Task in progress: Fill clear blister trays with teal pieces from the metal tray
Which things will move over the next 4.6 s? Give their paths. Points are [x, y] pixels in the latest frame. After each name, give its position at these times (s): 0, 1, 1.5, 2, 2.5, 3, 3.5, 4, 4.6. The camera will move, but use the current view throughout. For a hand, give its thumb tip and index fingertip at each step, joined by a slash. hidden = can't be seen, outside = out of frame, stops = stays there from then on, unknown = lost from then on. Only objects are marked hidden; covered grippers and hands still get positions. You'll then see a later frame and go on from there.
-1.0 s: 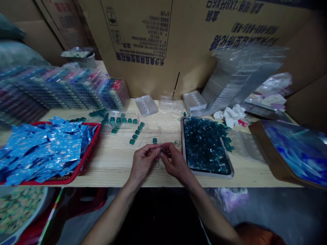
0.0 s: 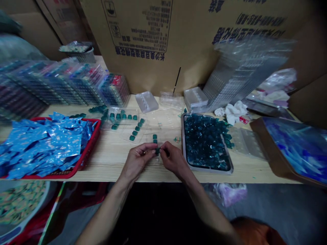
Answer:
clear blister tray: [155, 146] [153, 171] [88, 108] [97, 108] [96, 110] stops
clear blister tray: hidden hidden hidden hidden [153, 112] [158, 136] [161, 151] [151, 145] [151, 145]
teal square piece: [158, 150] [153, 179] hidden hidden hidden hidden hidden hidden hidden
teal square piece: hidden hidden hidden hidden hidden hidden hidden [200, 128] [164, 139]
left hand: [157, 150]/[157, 145] [155, 198]/[164, 186] [80, 111]/[84, 99] [114, 120]/[110, 110] [130, 137]/[134, 123] [146, 142]/[149, 130] [158, 152]/[158, 143] [167, 140]/[168, 136] [163, 139]/[161, 137]

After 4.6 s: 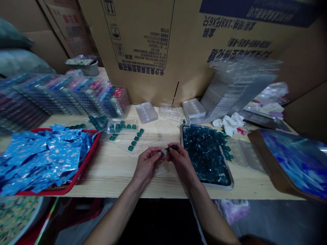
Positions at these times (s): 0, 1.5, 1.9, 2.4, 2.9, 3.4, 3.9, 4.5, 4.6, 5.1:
teal square piece: [163, 153] [153, 165] [151, 166] [143, 156] [152, 147] stops
teal square piece: hidden hidden hidden hidden hidden hidden [166, 157] [157, 152] [157, 153] [155, 155]
left hand: [163, 153]/[161, 150] [151, 167]/[157, 162] [152, 169]/[154, 163] [142, 155]/[145, 151] [150, 146]/[155, 147] [147, 151]/[157, 145] [160, 157]/[162, 158] [158, 154]/[155, 150] stops
right hand: [169, 149]/[169, 148] [157, 167]/[155, 169] [156, 168]/[153, 170] [156, 164]/[152, 160] [156, 167]/[152, 155] [155, 164]/[155, 152] [161, 158]/[159, 148] [159, 155]/[159, 154] [159, 157]/[158, 155] [157, 158]/[156, 156]

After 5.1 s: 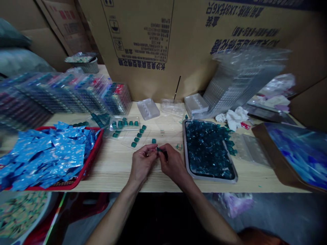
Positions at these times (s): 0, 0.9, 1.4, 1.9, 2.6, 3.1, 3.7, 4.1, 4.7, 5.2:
teal square piece: [158, 150] [158, 154] [148, 146] [151, 145] [156, 145] stops
teal square piece: hidden hidden hidden hidden [163, 153] [160, 152] [137, 144] hidden hidden hidden
teal square piece: hidden hidden hidden hidden hidden hidden hidden hidden [174, 145] [162, 149]
left hand: [160, 152]/[158, 145] [158, 155]/[156, 152] [150, 147]/[151, 143] [155, 147]/[159, 146] [162, 153]/[163, 149] [161, 153]/[161, 149] [139, 147]/[138, 143] [158, 152]/[161, 153] [170, 148]/[168, 142] [163, 150]/[162, 147]
right hand: [161, 153]/[159, 151] [160, 155]/[158, 157] [161, 159]/[158, 159] [161, 162]/[156, 158] [165, 152]/[164, 152] [161, 155]/[160, 153] [214, 133]/[216, 125] [213, 135]/[214, 131] [179, 144]/[174, 140] [164, 151]/[163, 147]

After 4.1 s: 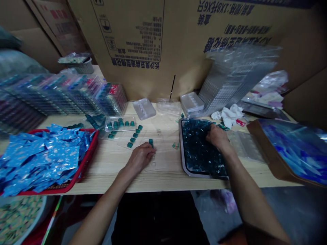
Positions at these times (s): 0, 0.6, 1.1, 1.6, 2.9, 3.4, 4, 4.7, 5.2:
teal square piece: hidden [170, 144] [158, 149] [156, 149] hidden [151, 155] [151, 155] [150, 157] [152, 161]
teal square piece: hidden hidden hidden hidden [171, 149] [144, 154] [151, 161] [151, 164] [154, 168]
left hand: [154, 152]/[158, 152] [165, 147]/[164, 141] [158, 150]/[157, 146] [155, 149]/[155, 146] [171, 150]/[169, 146] [146, 154]/[146, 150] [149, 163]/[153, 156] [144, 158]/[140, 150] [144, 157]/[142, 152]
right hand: [209, 133]/[210, 129] [175, 142]/[169, 139] [160, 150]/[158, 147] [161, 149]/[158, 149] [173, 147]/[170, 142] [205, 147]/[204, 143] [211, 144]/[207, 137] [171, 161]/[164, 152] [170, 161]/[164, 152]

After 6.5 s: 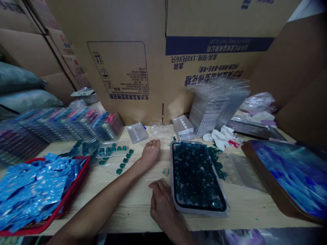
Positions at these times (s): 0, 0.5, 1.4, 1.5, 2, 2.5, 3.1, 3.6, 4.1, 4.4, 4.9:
clear blister tray: [156, 137] [140, 190] [134, 200] [134, 200] [134, 200] [134, 200] [134, 200] [134, 200] [139, 193] stops
teal square piece: hidden hidden [111, 190] [111, 187] [119, 185] [125, 183] [122, 185] stops
teal square piece: hidden hidden hidden hidden hidden [151, 178] [130, 182] [136, 181] [142, 181] hidden hidden
left hand: [156, 148]/[160, 143] [134, 168]/[133, 164] [125, 183]/[127, 178] [126, 181]/[127, 175] [142, 179]/[148, 178] [135, 182]/[140, 179] [131, 182]/[132, 175] [137, 187]/[142, 183] [140, 183]/[147, 178] [149, 177]/[156, 169] [147, 168]/[150, 163]
right hand: [157, 199]/[149, 188] [169, 189]/[164, 183] [184, 169]/[183, 159] [188, 167]/[188, 161] [192, 164]/[192, 160] [154, 179]/[152, 174] [188, 170]/[185, 161] [187, 167]/[183, 163] [157, 175]/[153, 171] [160, 172]/[155, 171] [153, 174]/[151, 164]

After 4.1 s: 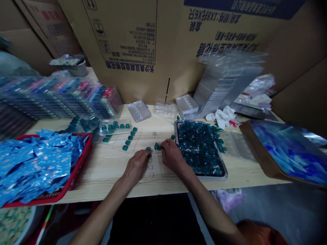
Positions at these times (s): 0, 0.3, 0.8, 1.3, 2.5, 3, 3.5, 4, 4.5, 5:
teal square piece: [157, 146] [160, 146] [158, 144] [156, 150] [146, 152] [146, 153] [148, 155] [151, 160] hidden hidden
teal square piece: hidden hidden hidden hidden hidden hidden [163, 149] [160, 156] [154, 156] [151, 157]
left hand: [147, 157]/[154, 153] [156, 152]/[162, 144] [156, 143]/[157, 139] [155, 153]/[156, 152] [146, 156]/[143, 154] [146, 154]/[144, 153] [147, 157]/[150, 152] [151, 163]/[154, 155] [155, 157]/[155, 152] [152, 156]/[152, 160]

